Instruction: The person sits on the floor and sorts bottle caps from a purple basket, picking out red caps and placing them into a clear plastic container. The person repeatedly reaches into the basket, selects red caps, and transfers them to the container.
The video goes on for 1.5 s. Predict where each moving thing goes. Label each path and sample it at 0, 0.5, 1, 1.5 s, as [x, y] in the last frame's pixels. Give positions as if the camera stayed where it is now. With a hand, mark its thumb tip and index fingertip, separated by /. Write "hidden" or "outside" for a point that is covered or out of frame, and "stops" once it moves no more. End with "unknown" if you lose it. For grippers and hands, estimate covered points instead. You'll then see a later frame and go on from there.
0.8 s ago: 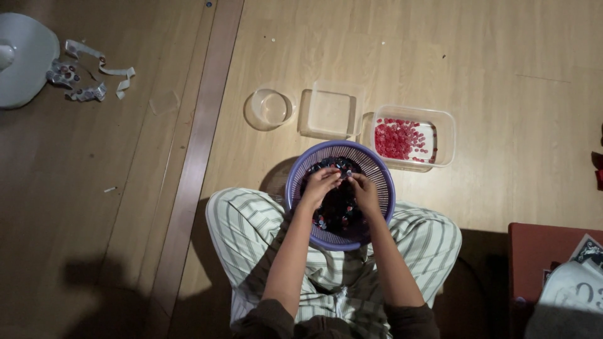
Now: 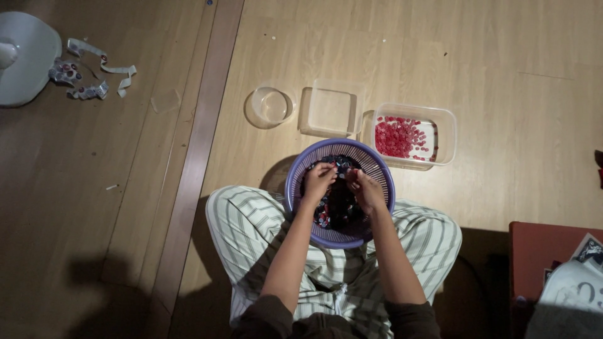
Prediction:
small red cap: [335, 170] [386, 151] hidden hidden
left hand: [337, 169]/[334, 166] [390, 155]/[391, 142] [322, 170]/[324, 166] [338, 169]/[334, 172]
right hand: [358, 170]/[352, 170] [350, 183]/[350, 180] [388, 144]/[390, 143] [361, 164]/[365, 159]

